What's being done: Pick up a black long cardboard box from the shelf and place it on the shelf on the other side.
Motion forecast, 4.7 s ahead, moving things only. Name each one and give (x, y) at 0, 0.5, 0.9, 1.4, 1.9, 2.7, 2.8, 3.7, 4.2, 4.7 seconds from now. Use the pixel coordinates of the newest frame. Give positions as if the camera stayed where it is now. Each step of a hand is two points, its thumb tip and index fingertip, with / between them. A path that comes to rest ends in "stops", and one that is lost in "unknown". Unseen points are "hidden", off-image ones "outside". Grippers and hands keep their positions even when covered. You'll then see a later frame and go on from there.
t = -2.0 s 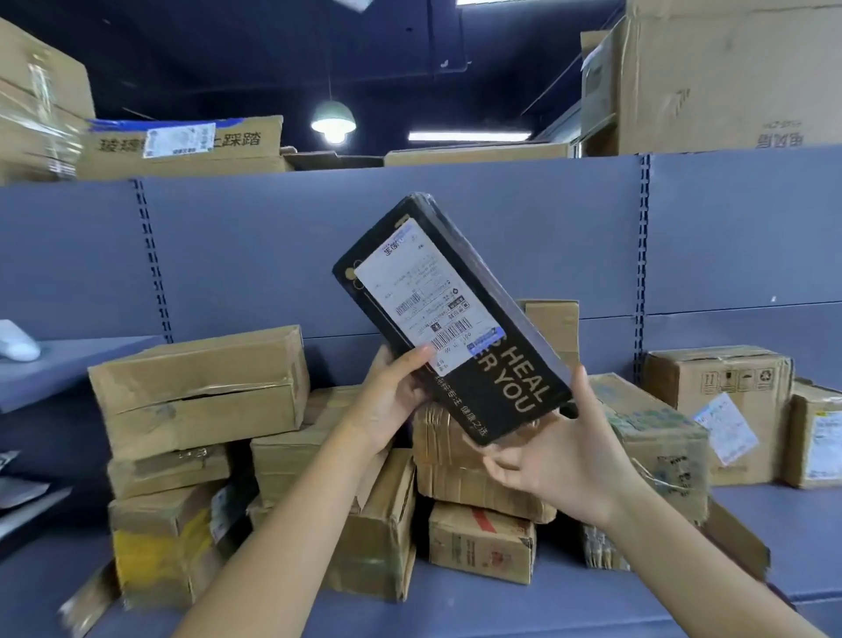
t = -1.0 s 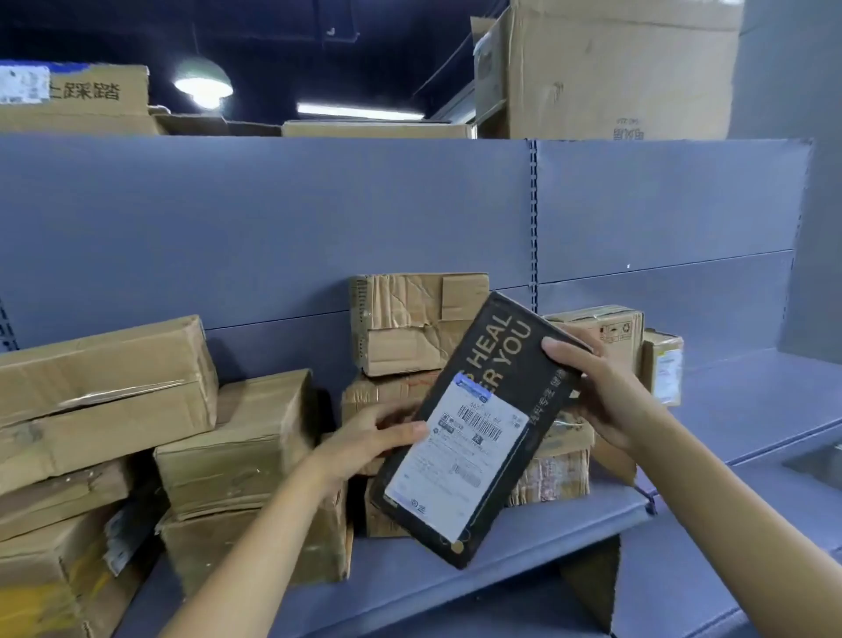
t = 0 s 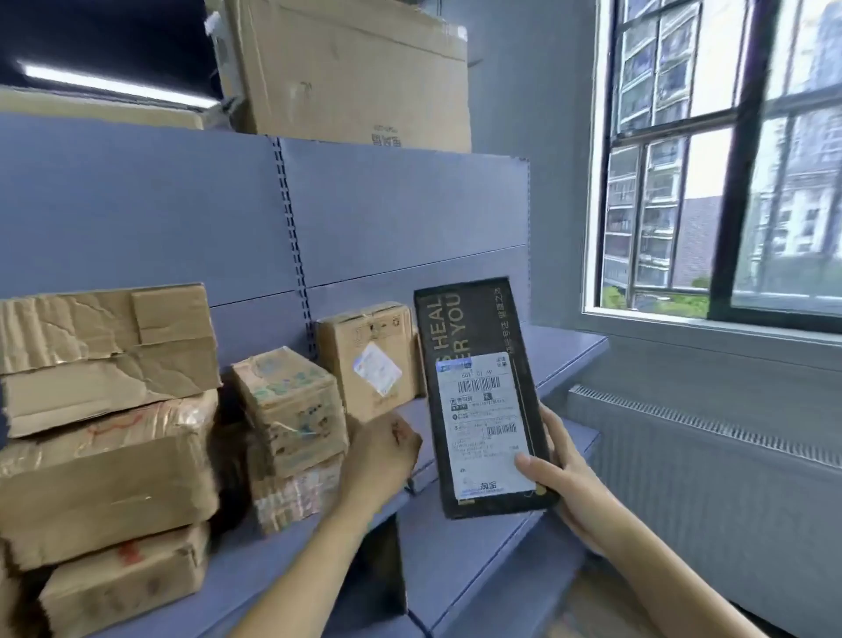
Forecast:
long black cardboard box: (482, 397) (723, 422) (701, 384) (632, 344) (570, 327) (517, 335) (517, 334) (509, 334) (485, 324) (466, 324)
left hand: (405, 433)/(406, 449) (625, 430)/(623, 442) (645, 402)/(636, 410) (579, 371)/(578, 375) (537, 354)/(541, 356) (504, 371)/(501, 359) (509, 368)/(509, 355) (517, 369)/(500, 357) (490, 349)/(489, 335) (481, 347)/(474, 353)
right hand: (503, 458)/(518, 398) (757, 484)/(758, 433) (717, 429)/(733, 398) (642, 372)/(652, 358) (586, 348)/(579, 333) (533, 356)/(519, 340) (534, 357)/(520, 339) (526, 370)/(519, 345) (498, 348)/(490, 340) (483, 355)/(472, 343)

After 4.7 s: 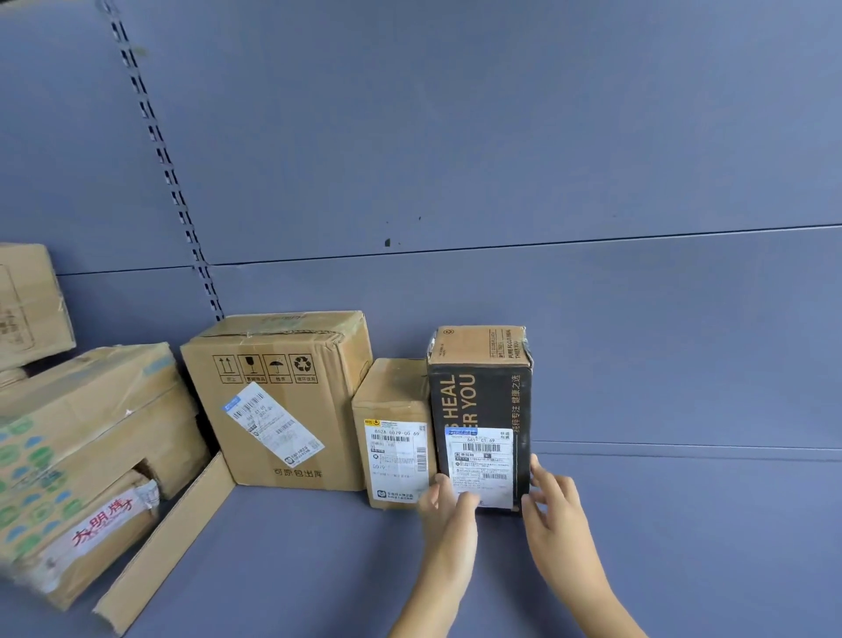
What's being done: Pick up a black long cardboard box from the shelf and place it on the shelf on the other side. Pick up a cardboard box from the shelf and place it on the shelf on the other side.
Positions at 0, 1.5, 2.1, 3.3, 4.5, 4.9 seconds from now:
left hand: (479, 491)/(473, 491) (476, 468)/(490, 463) (361, 489)/(382, 479) outside outside outside
right hand: (527, 497)/(523, 453) (498, 506)/(524, 433) (391, 515)/(372, 506) outside outside outside

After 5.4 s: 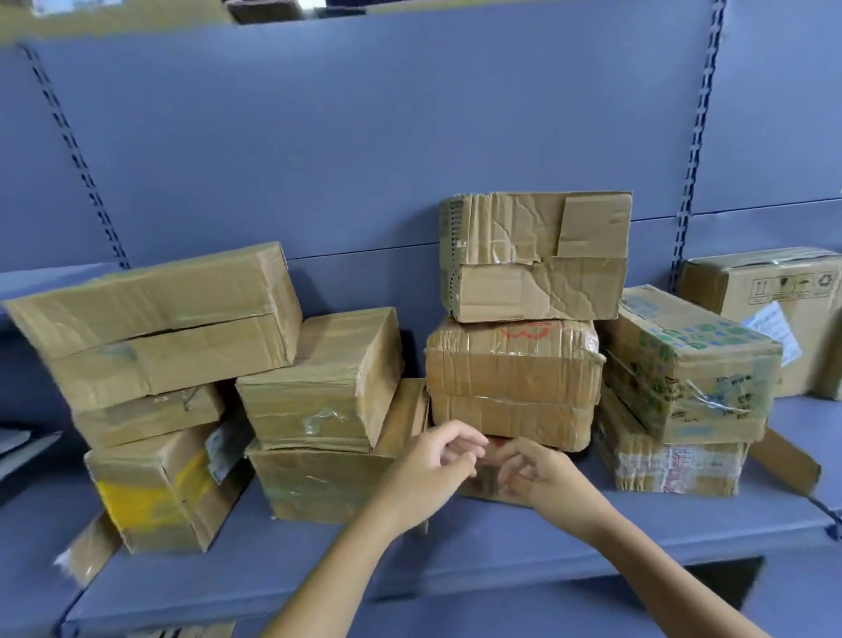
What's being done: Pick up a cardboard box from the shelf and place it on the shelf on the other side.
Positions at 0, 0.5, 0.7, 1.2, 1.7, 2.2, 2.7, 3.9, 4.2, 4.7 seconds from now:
brown cardboard box with red-and-white label: (158, 326) (158, 326) (177, 319) (147, 159) (337, 285) (392, 249) (476, 277) (460, 302) (483, 337) (559, 385)
left hand: (471, 454)/(493, 449) (200, 404)/(191, 280) (193, 397)/(179, 275) (131, 188)/outside (265, 311)/(233, 243) (368, 312)/(327, 292) (232, 241)/(215, 221) (311, 350)/(345, 349) (344, 382)/(367, 383) (393, 407)/(418, 420)
right hand: (508, 479)/(492, 467) (426, 454)/(408, 450) (440, 450)/(422, 447) (441, 421)/(428, 402) (425, 385)/(411, 274) (433, 403)/(473, 306) (604, 266)/(582, 229) (546, 365)/(502, 306) (563, 385)/(539, 327) (692, 461)/(628, 379)

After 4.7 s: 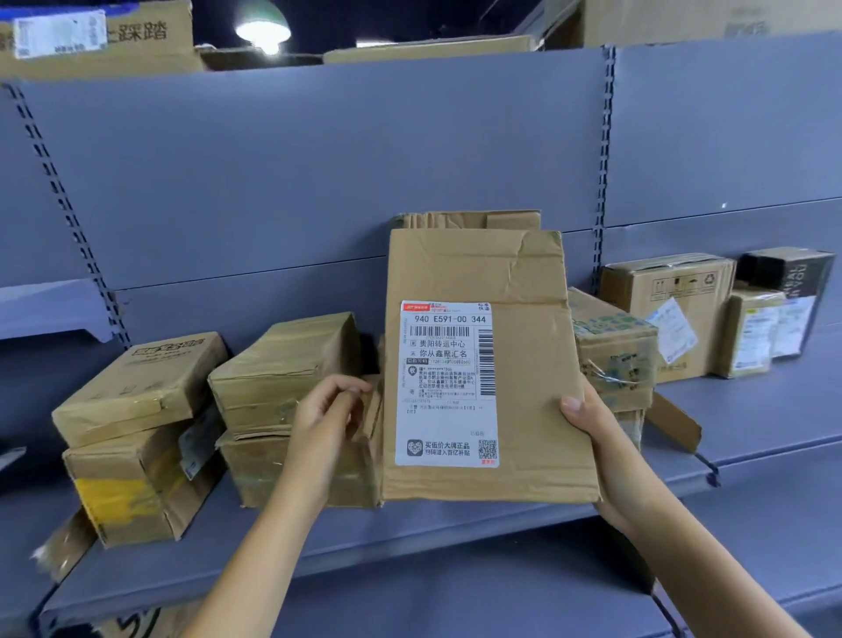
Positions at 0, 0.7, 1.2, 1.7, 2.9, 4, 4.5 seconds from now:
brown cardboard box with red-and-white label: (484, 366) outside outside outside outside outside outside
left hand: (351, 389)/(370, 396) outside outside outside outside outside outside
right hand: (556, 403)/(526, 354) outside unknown

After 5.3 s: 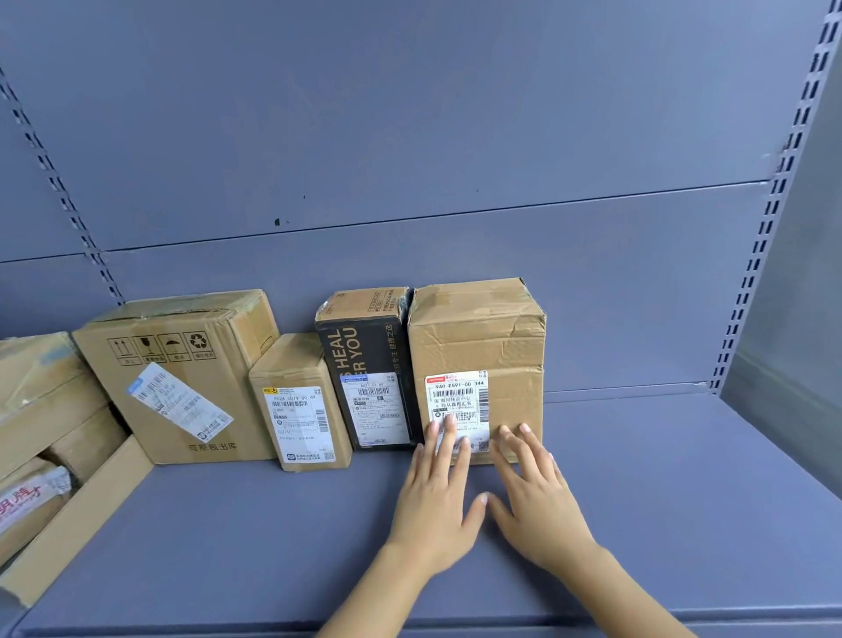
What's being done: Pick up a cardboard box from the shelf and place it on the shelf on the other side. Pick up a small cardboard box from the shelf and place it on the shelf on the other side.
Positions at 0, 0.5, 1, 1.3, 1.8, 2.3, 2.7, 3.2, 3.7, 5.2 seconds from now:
brown cardboard box with red-and-white label: (476, 371) (476, 373) (489, 387) (489, 387) (489, 387) hidden hidden hidden hidden hidden
left hand: (481, 502)/(460, 448) (479, 482)/(458, 424) (480, 509)/(463, 455) (470, 523)/(445, 467) (350, 576)/(319, 520) outside outside outside outside outside
right hand: (483, 491)/(489, 434) (480, 488)/(488, 433) (507, 512)/(504, 456) (519, 526)/(518, 467) (419, 567)/(413, 505) outside outside outside outside outside

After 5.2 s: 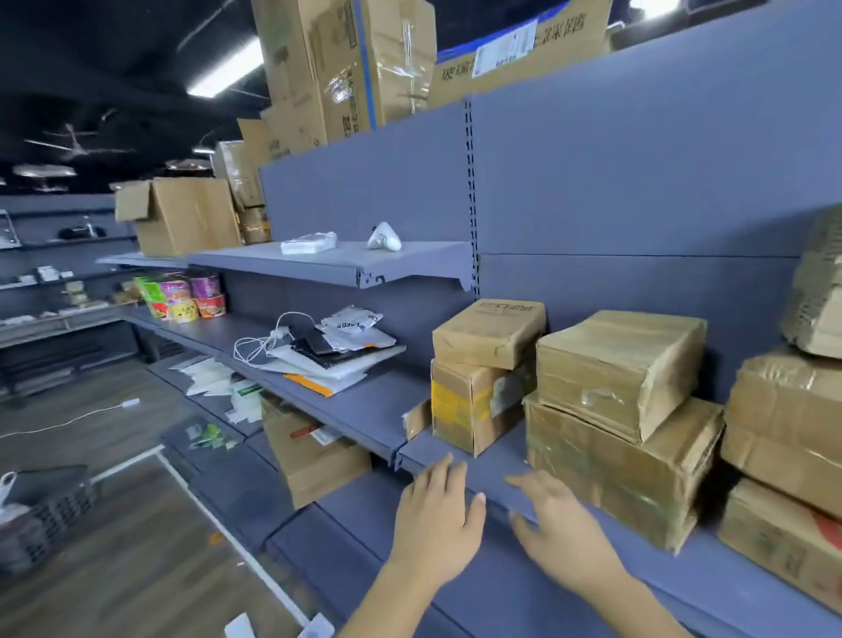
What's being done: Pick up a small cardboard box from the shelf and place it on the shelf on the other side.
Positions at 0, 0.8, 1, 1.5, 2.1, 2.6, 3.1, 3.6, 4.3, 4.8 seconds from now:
small flat printed cardboard box: (489, 332) (489, 332) (489, 332) (489, 332) (487, 330) (487, 329) (484, 328) (489, 280) (804, 419) hidden
left hand: (477, 486)/(461, 450) (471, 482)/(451, 448) (466, 483)/(446, 450) (429, 438)/(421, 410) (421, 444)/(413, 418) (423, 446)/(414, 419) (423, 448)/(414, 422) (445, 434)/(440, 411) (707, 509)/(701, 448) unknown
right hand: (510, 503)/(499, 470) (505, 409)/(491, 377) (495, 391)/(484, 368) (486, 371)/(475, 334) (498, 370)/(479, 331) (502, 364)/(487, 331) (503, 362)/(488, 330) (506, 330)/(520, 285) (749, 577)/(769, 513) unknown

